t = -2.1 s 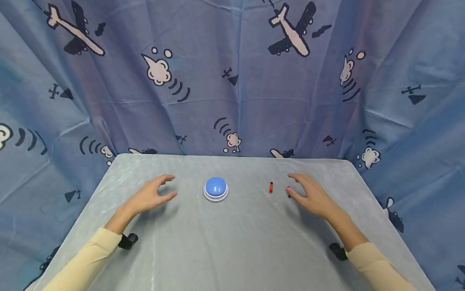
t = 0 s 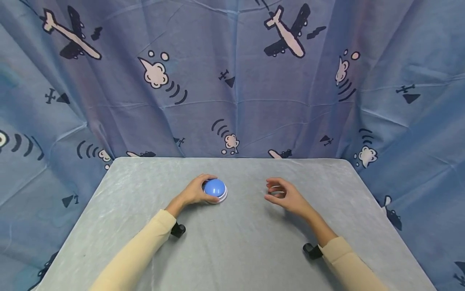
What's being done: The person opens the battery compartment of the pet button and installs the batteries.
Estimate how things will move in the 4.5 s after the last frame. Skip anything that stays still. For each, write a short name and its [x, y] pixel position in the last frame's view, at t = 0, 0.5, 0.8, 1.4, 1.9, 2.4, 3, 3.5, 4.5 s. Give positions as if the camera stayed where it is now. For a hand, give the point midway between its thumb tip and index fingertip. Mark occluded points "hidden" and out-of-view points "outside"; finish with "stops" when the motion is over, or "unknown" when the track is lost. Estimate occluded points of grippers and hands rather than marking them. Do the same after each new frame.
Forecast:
blue and white pet button: [215, 191] [216, 191] [221, 190] [232, 186] [237, 187] [236, 188] [241, 191] [241, 193] [239, 198]
left hand: [226, 188] [227, 189] [229, 187] [237, 184] [243, 184] [243, 185] [241, 189] [242, 193] [240, 197]
right hand: [273, 188] [278, 189] [276, 190] [261, 187] [249, 188] [248, 189] [251, 191] [250, 193] [249, 198]

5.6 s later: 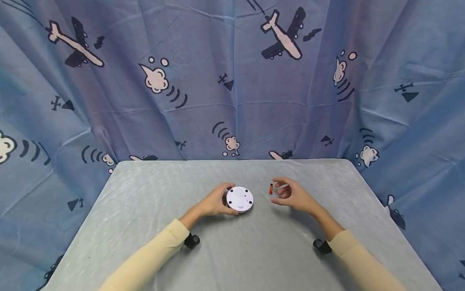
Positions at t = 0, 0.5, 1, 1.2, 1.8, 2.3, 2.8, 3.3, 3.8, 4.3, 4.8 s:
blue and white pet button: [240, 199] [240, 199] [241, 199] [240, 199] [238, 194] [235, 191] [232, 191] stops
white battery cover: [240, 203] [241, 203] [242, 203] [241, 203] [241, 198] [238, 196] [235, 196] [236, 196] [235, 195] [235, 194] [240, 195]
left hand: [244, 198] [246, 199] [247, 199] [247, 199] [246, 192] [243, 189] stops
right hand: [280, 190] [280, 193] [254, 196] [249, 199] [250, 194] [246, 193] [245, 193] [245, 193] [243, 193] [245, 194] [251, 193]

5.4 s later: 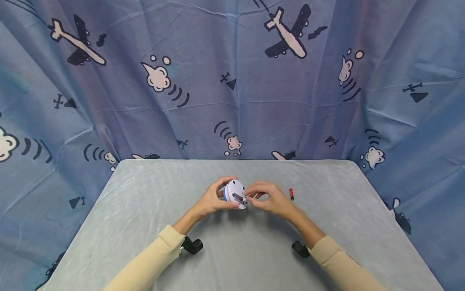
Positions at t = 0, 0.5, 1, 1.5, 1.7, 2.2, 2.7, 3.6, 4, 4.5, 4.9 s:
white battery cover: [242, 196] [241, 197] [241, 195] [246, 194] [245, 196] [246, 196] [249, 195] [268, 198] [275, 210] [278, 209] [275, 213]
right hand: [253, 197] [250, 200] [253, 196] [257, 193] [256, 196] [256, 196] [256, 194] [277, 200] [284, 211] [288, 212] [291, 213]

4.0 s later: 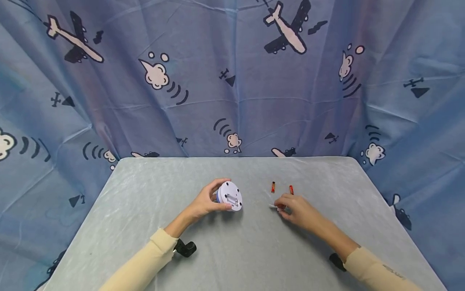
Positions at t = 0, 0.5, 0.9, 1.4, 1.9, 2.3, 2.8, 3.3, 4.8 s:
orange and black battery: [273, 187] [273, 187] [273, 187] [273, 187] [273, 187] [273, 187] [273, 187] [274, 189] [255, 188]
right hand: [284, 208] [288, 209] [291, 210] [296, 199] [292, 192] [282, 187] [280, 187] [280, 188] [263, 188]

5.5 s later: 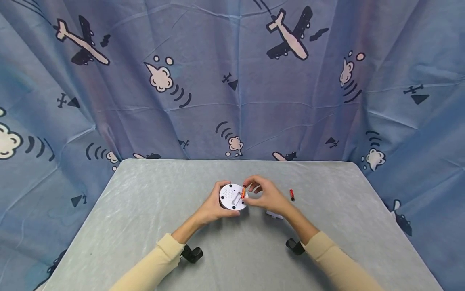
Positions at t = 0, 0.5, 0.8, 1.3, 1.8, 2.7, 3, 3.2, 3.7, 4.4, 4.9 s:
blue and white pet button: [233, 197] [233, 197] [233, 197] [233, 197] [233, 195] [230, 191] [231, 188] [232, 189] [232, 184] [227, 193] [227, 192]
orange and black battery: [243, 192] [240, 192] [239, 193] [237, 195] [236, 196] [234, 191] [235, 190] [236, 190] [236, 185] [230, 194] [230, 193]
left hand: [242, 197] [241, 197] [242, 197] [242, 196] [241, 196] [239, 190] [241, 188] [242, 189] [242, 184] [236, 192] [236, 192]
right hand: [250, 193] [246, 193] [247, 193] [247, 192] [246, 192] [243, 191] [244, 190] [244, 190] [247, 186] [295, 186] [302, 193]

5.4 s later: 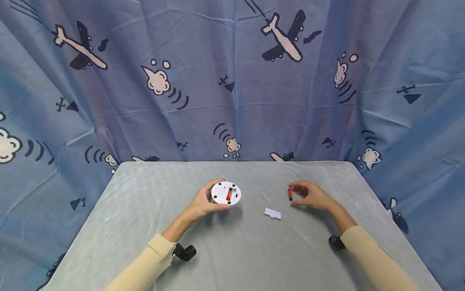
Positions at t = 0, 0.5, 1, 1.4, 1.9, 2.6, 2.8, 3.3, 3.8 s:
blue and white pet button: [226, 194] [229, 196] [231, 198] [233, 196] stops
orange and black battery: [229, 194] [232, 197] [234, 198] [236, 196] [238, 196] stops
orange and black battery: [290, 195] [290, 195] [291, 192] [279, 192] [256, 193] [243, 196] stops
left hand: [235, 193] [237, 196] [240, 197] [241, 196] stops
right hand: [298, 194] [297, 195] [298, 194] [285, 193] [263, 195] [250, 197] stops

